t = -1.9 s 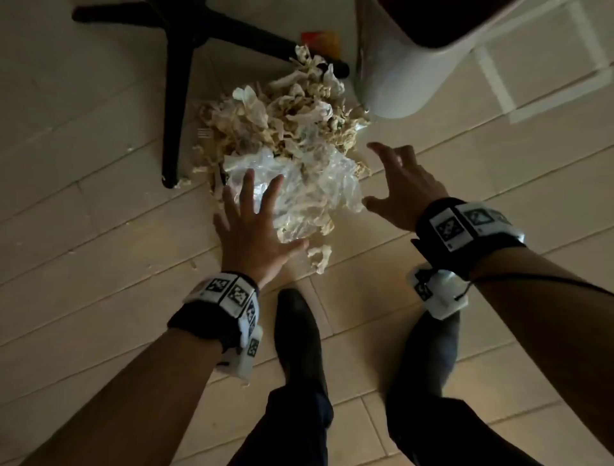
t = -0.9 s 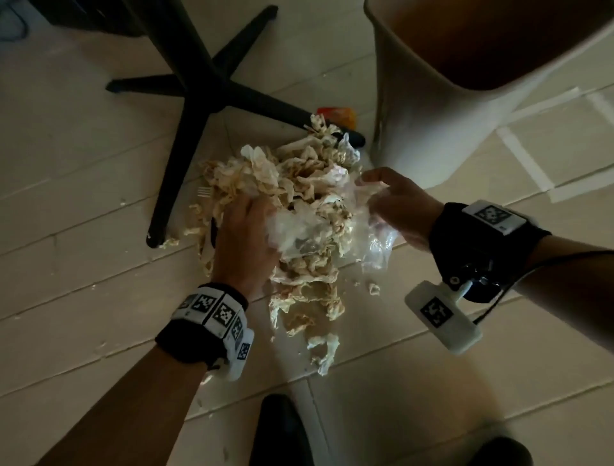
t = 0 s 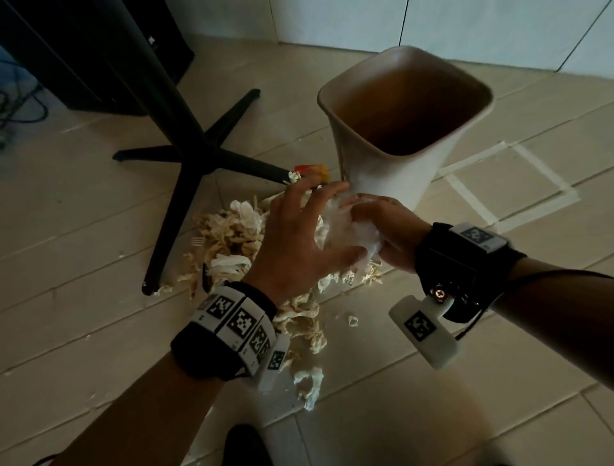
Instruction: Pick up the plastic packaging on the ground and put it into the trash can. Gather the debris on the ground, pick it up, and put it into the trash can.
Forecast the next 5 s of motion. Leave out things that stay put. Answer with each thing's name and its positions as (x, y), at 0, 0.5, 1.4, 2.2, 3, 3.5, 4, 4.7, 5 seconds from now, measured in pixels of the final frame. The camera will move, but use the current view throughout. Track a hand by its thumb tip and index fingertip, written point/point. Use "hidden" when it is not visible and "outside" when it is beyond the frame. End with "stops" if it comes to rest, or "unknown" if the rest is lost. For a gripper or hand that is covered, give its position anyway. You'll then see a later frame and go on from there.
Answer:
clear plastic packaging: (349, 227) (333, 217) (350, 157) (394, 85) hidden hidden hidden hidden hidden
orange wrapper: (312, 172) (312, 172) hidden (322, 171) hidden hidden (288, 167) (300, 165) (306, 164)
left hand: (365, 252)/(345, 185) (343, 221)/(330, 200) (345, 187)/(335, 180) (326, 180)/(320, 165) (327, 174)/(328, 179) (315, 165)/(319, 161) (269, 162)/(270, 169) (301, 171)/(295, 174) (302, 149)/(311, 151)
right hand: (344, 222)/(330, 209) (314, 195)/(313, 196) (311, 181)/(327, 140) (368, 92)/(397, 61) (396, 75)/(399, 65) (422, 55)/(417, 38) (359, 194)/(341, 189) (340, 273)/(337, 247) (340, 267)/(340, 242)

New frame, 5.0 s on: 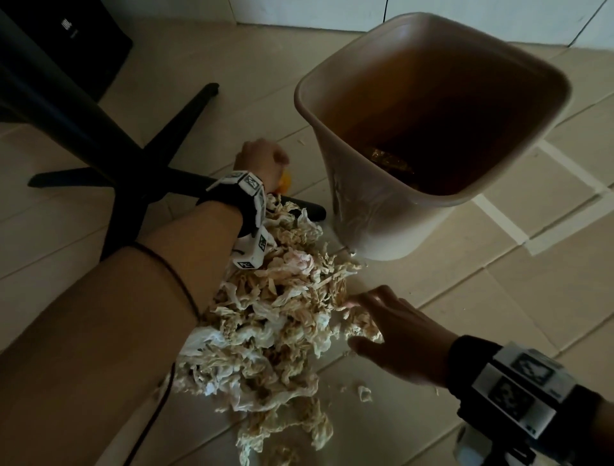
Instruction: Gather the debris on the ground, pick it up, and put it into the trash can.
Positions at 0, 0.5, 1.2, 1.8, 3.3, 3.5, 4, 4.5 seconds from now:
orange wrapper: (283, 182) (285, 207) (289, 253) (267, 287) hidden hidden hidden hidden
pile of shredded paper scraps: (273, 322) (267, 332) (270, 354) (272, 413) (272, 413) (272, 413) (272, 413) (286, 370)
wad of paper scraps with long strip: hidden hidden (309, 276) (281, 287) (323, 166) (411, 28) (471, 14) hidden
left hand: (277, 162)/(289, 164) (295, 220)/(298, 206) (295, 274)/(296, 253) (297, 300)/(288, 270) (330, 261)/(263, 229) (299, 271)/(274, 245) (293, 308)/(284, 280) (358, 346)/(354, 265)
right hand: (345, 338)/(340, 294) (310, 308)/(330, 254) (329, 294)/(315, 263) (256, 246)/(246, 283) (250, 162)/(275, 140) outside outside (402, 100)/(410, 70)

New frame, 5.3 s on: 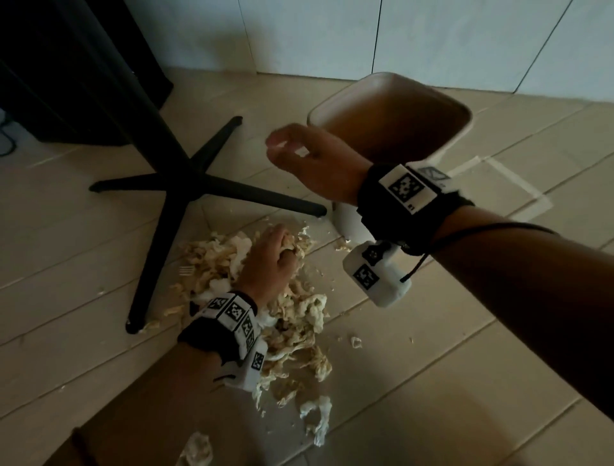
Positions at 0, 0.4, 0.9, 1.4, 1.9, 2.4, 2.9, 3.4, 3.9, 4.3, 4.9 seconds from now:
pile of shredded paper scraps: (278, 307) (241, 296) stops
wad of tan and white paper scraps: (293, 247) (279, 220) (304, 247) (309, 249) (319, 242) (323, 222) (338, 219) (346, 206) (360, 211) (355, 199) (398, 73)
left hand: (288, 250)/(288, 251) (263, 203)/(272, 193) (299, 235)/(300, 221) (319, 264)/(294, 218) (320, 266)/(309, 238) (314, 247)/(308, 232) (315, 253)/(304, 235) (307, 275)/(296, 248) (337, 256)/(328, 232) (339, 218)/(330, 194) (345, 176)/(332, 129)
right hand: (269, 148)/(267, 143) (275, 191)/(261, 219) (292, 218)/(276, 231) (299, 247)/(290, 234) (323, 226)/(310, 231) (292, 213)/(297, 219) (321, 214)/(319, 213) (328, 200)/(330, 193) (337, 210)/(335, 209) (324, 196)/(317, 199) (368, 91)/(386, 79)

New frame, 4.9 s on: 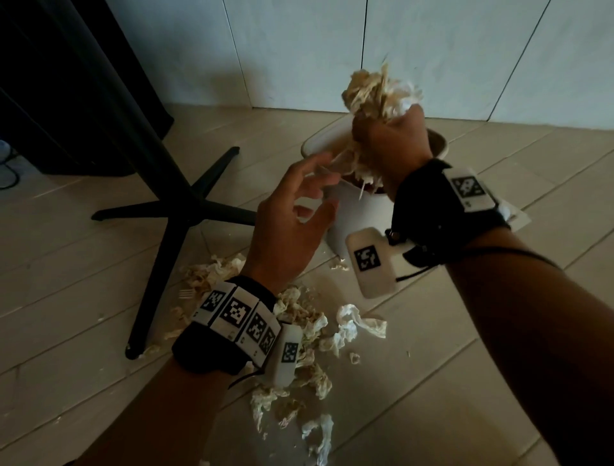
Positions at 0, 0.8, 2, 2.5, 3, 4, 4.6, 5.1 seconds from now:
pile of shredded paper scraps: (288, 322) (288, 322) (269, 333) (274, 329) (275, 335) stops
wad of tan and white paper scraps: (376, 110) (361, 184) hidden hidden hidden hidden hidden hidden
wad of cream paper scraps: hidden hidden (283, 279) (284, 284) (293, 267) (303, 277) (313, 256) (353, 133)
left hand: (335, 197)/(322, 158) (294, 264)/(295, 252) (287, 294)/(282, 260) (276, 278)/(277, 274) (287, 239)/(288, 243) (296, 282)/(293, 264) (311, 267)/(299, 248) (254, 244)/(256, 249)
right hand: (352, 125)/(366, 116) (342, 108)/(357, 110) (292, 279)/(284, 269) (290, 271)/(282, 274) (300, 239)/(265, 258) (294, 262)/(287, 260) (304, 248)/(295, 233) (346, 121)/(338, 138)

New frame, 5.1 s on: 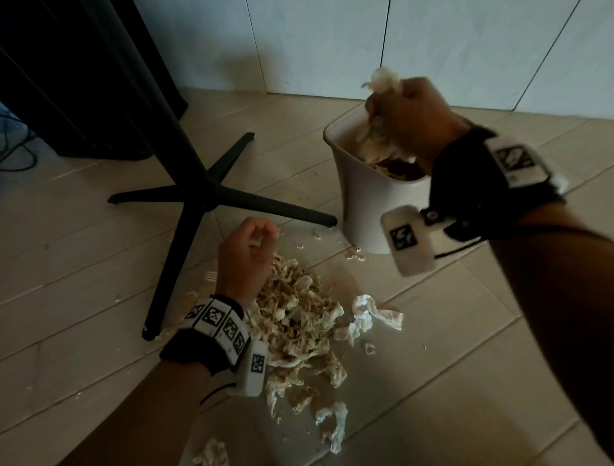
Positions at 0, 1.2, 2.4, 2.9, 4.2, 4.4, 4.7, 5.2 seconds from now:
pile of shredded paper scraps: (293, 317) (293, 317) (305, 345) (317, 328) stops
wad of cream paper scraps: (382, 115) (399, 171) hidden hidden hidden hidden hidden hidden
wad of paper scraps with plastic utensil: hidden hidden (331, 313) (332, 275) (355, 267) (355, 245) (363, 206) (416, 97)
left hand: (274, 230)/(277, 235) (288, 246)/(281, 228) (331, 317)/(334, 301) (335, 268)/(334, 258) (345, 280)/(340, 269) (346, 264)/(345, 258) (358, 232)/(333, 199) (348, 218)/(337, 200)
right hand: (377, 102)/(370, 119) (300, 222)/(290, 218) (368, 285)/(343, 277) (344, 252)/(328, 265) (337, 239)/(342, 248) (324, 235)/(332, 244) (328, 221)/(333, 212) (391, 108)/(389, 91)

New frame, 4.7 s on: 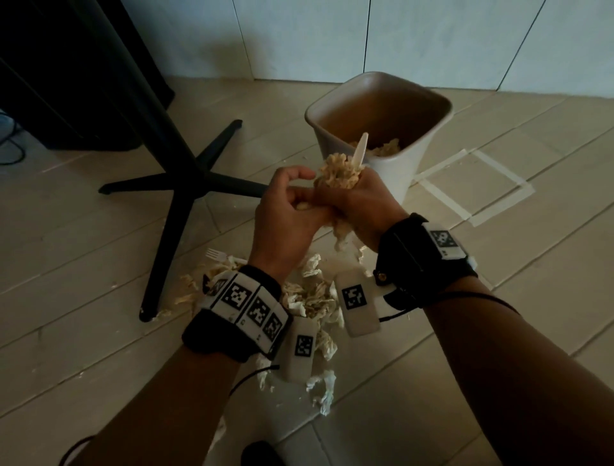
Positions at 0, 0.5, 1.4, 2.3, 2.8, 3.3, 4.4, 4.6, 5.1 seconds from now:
pile of shredded paper scraps: (297, 303) (297, 303) (297, 303) (297, 303) (306, 313) (245, 299) stops
wad of paper scraps with plastic utensil: (341, 181) (386, 72) (377, 149) hidden hidden hidden hidden hidden hidden
small wad of paper scraps: hidden hidden hidden hidden (342, 292) (351, 299) (348, 283) (349, 290) (365, 299)
left hand: (335, 204)/(312, 174) (327, 192)/(317, 176) (326, 253)/(323, 242) (309, 224)/(280, 211) (346, 266)/(329, 253) (356, 319)/(356, 272) (358, 285)/(347, 269) (358, 299)/(336, 264) (324, 356)/(336, 323)
right hand: (307, 195)/(313, 187) (363, 85)/(362, 68) (354, 112)/(366, 78) (417, 224)/(409, 215) (350, 272)/(350, 256) (366, 283)/(353, 274) (344, 255)/(329, 274) (343, 261)/(338, 274) (352, 286)/(352, 289)

